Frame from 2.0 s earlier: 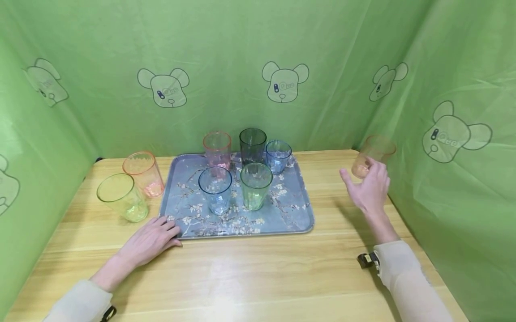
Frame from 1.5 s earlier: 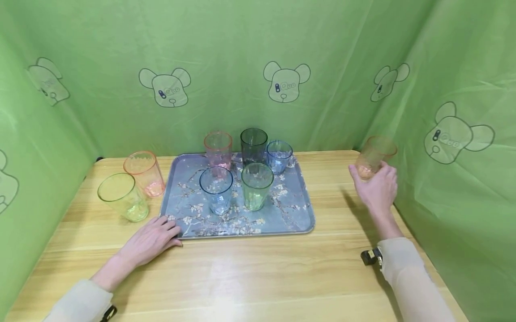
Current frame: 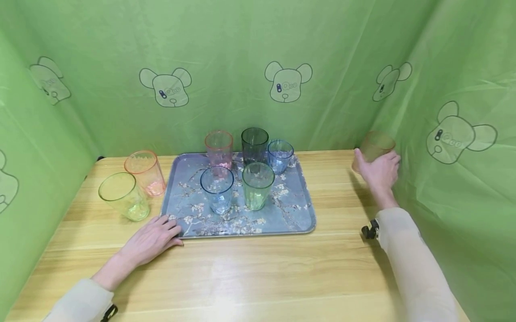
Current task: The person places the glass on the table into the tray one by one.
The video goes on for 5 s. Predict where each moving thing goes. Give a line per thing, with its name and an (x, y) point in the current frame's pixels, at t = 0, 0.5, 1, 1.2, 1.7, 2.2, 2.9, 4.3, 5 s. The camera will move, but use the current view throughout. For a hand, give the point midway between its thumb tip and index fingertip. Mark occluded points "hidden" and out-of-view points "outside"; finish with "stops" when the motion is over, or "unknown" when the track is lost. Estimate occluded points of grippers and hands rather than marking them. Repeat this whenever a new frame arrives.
translucent pink glass: (373, 150) (373, 151) (371, 150) (371, 151) (365, 153) (360, 151) (350, 150) (329, 158) (315, 168)
right hand: (387, 150) (390, 149) (386, 149) (387, 149) (380, 149) (374, 148) (365, 149) (345, 159) (331, 168)

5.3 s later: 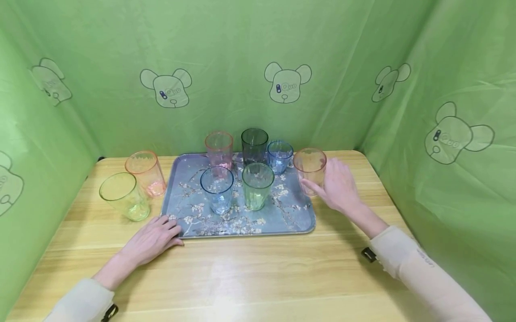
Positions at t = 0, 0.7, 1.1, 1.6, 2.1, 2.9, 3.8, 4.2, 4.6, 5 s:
translucent pink glass: (310, 171) (299, 177) (291, 179) stops
right hand: (325, 170) (313, 174) (306, 177) (306, 179) (306, 181) (308, 181) (322, 198) stops

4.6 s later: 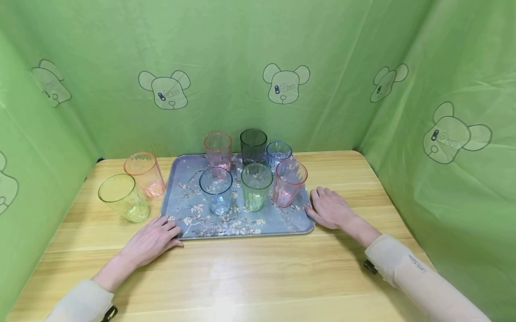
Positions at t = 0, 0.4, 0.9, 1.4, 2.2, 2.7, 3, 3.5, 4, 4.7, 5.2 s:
left hand: (194, 240) (194, 240) (192, 240) (189, 226) (149, 202) (123, 191) (123, 193) (130, 199) (133, 203) (136, 200) (138, 202)

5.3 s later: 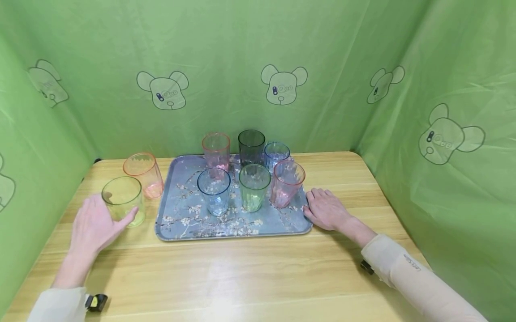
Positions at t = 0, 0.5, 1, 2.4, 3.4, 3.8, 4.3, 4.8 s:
translucent yellow-green glass: (125, 201) (129, 202) (138, 203) (176, 185) (189, 172) (191, 168) (189, 163) (187, 160)
left hand: (137, 203) (140, 206) (147, 206) (187, 188) (197, 171) (201, 168) (201, 165) (201, 161)

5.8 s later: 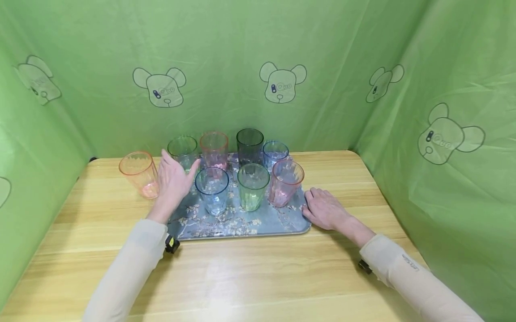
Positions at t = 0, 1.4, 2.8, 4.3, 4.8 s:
left hand: (194, 154) (184, 183) (141, 181) (154, 177) (155, 175)

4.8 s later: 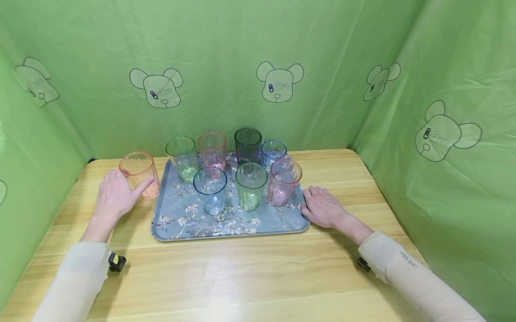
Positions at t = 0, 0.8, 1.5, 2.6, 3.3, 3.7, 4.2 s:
translucent pink glass: (140, 175) (144, 178) (146, 182) (148, 183) (159, 191) (169, 195) (175, 193)
left hand: (153, 176) (155, 181) (155, 188) (159, 188) (173, 194) (181, 199) (186, 197)

